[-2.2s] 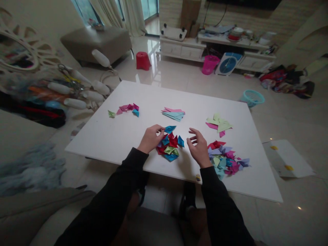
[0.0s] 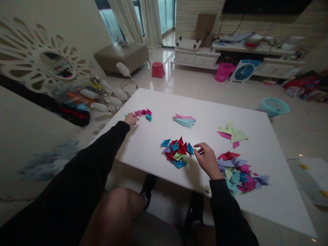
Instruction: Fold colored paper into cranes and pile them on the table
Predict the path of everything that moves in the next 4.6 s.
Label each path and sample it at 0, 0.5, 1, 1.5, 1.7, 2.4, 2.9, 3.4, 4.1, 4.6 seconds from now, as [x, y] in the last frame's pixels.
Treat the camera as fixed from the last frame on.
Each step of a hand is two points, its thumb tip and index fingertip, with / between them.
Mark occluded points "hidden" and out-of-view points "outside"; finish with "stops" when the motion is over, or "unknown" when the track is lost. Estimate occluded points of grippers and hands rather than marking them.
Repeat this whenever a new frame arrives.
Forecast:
pink paper crane: [138, 113] [141, 117] [189, 148] [189, 147] [192, 149] [193, 153] [191, 153] [190, 152] stops
right hand: [195, 149]/[193, 149] [193, 150]/[191, 150] [204, 141]/[193, 144] [193, 147]/[194, 146] [195, 147]/[196, 147] [196, 153]/[196, 147] [195, 151]/[196, 146] [192, 151]/[193, 146] [196, 147]/[198, 147] [193, 148]/[196, 147]

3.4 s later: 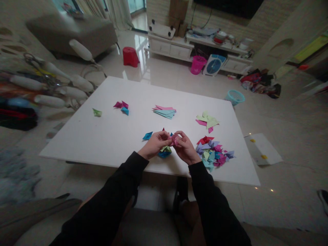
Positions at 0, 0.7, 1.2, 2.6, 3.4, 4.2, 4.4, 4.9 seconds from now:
left hand: [175, 141]/[169, 140] [169, 136]/[167, 133] [169, 135]/[168, 133] [170, 140]/[169, 138] [172, 137]/[169, 136] [172, 136]/[168, 136] [171, 135]/[168, 136] [168, 137]/[168, 137]
right hand: [175, 139]/[176, 135] [178, 135]/[180, 135] [176, 136]/[179, 136] [174, 137]/[177, 136] [169, 140]/[168, 136] [170, 140]/[167, 142] [179, 136]/[177, 140] [187, 133]/[185, 137]

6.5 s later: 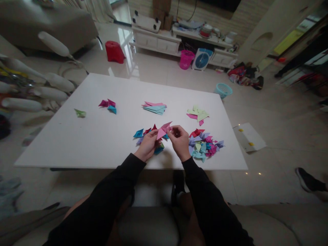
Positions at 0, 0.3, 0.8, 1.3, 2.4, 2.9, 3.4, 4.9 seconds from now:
pink paper crane: [163, 131] [171, 130] [202, 142] hidden [202, 144] stops
blue paper crane: [112, 109] [112, 109] [112, 109] [112, 109] [112, 109] [120, 108] [150, 124] [147, 126]
light green paper crane: [80, 113] [80, 113] [80, 113] [80, 113] [80, 113] [80, 113] [80, 113] [86, 108]
left hand: [164, 132]/[163, 131] [165, 133]/[163, 130] [160, 134]/[159, 130] [155, 132]/[155, 129] [110, 104]/[110, 105] [121, 109]/[119, 108] [150, 126]/[149, 126] [99, 114]/[98, 113]
right hand: [167, 130]/[169, 130] [175, 129]/[175, 130] [205, 142]/[207, 143] [193, 132]/[193, 131] [178, 131]/[177, 132] [177, 131]/[176, 133] [176, 131]/[175, 134] [173, 133]/[172, 135]

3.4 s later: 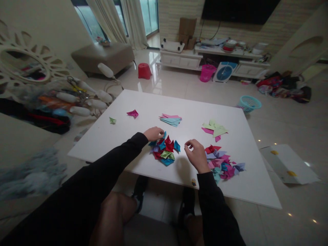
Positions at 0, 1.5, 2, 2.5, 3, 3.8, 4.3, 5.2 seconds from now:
light green paper crane: [112, 121] [117, 118] [174, 140] [171, 145] [174, 147] [171, 148] [180, 142] [169, 138]
left hand: [164, 137]/[163, 137] [125, 123]/[125, 122] [168, 145]/[171, 147] [168, 147]/[172, 144] [174, 144]/[174, 144] [174, 148]/[173, 146] [162, 139]/[162, 136] [151, 136]/[152, 135]
right hand: [187, 146]/[186, 148] [184, 147]/[183, 149] [185, 139]/[184, 137] [175, 142]/[176, 143] [177, 144]/[178, 144] [173, 148]/[174, 149] [183, 143]/[182, 144] [172, 138]/[171, 138]

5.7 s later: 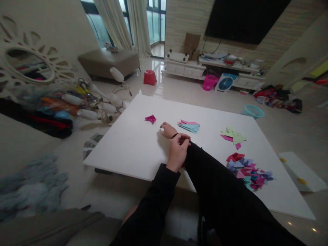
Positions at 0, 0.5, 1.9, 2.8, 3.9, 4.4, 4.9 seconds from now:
magenta paper crane: [153, 119] hidden [207, 162] [204, 163] [207, 162] stops
magenta paper crane: [148, 119] [148, 119] [148, 119] [148, 119] [152, 117] [168, 119] [204, 145]
left hand: [188, 139]/[189, 138] [175, 134]/[176, 134] [198, 149]/[198, 149] [184, 143]/[183, 142] [155, 119]/[153, 118] [169, 124]/[168, 122] [202, 145]/[206, 144]

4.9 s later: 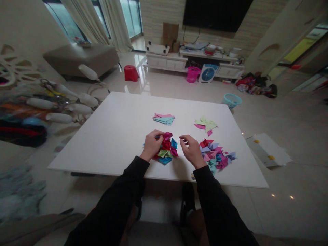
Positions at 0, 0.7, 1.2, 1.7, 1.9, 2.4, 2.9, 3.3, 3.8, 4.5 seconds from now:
magenta paper crane: [167, 136] [157, 137] [156, 139] stops
left hand: [162, 136]/[167, 135] [155, 137]/[156, 137] [157, 136]/[159, 136] [179, 156]/[183, 149] [177, 155]/[182, 153] [176, 152]/[179, 153] [176, 156]/[180, 147] [178, 154]/[179, 152] [177, 158]/[181, 145] [176, 155]/[179, 144]
right hand: [181, 140]/[178, 139] [179, 144]/[177, 144] [177, 142]/[175, 143] [173, 141]/[171, 157] [177, 144]/[171, 158] [176, 145]/[168, 156] [181, 144]/[172, 150] [180, 143]/[174, 155] [186, 140]/[170, 145] [190, 138]/[175, 142]

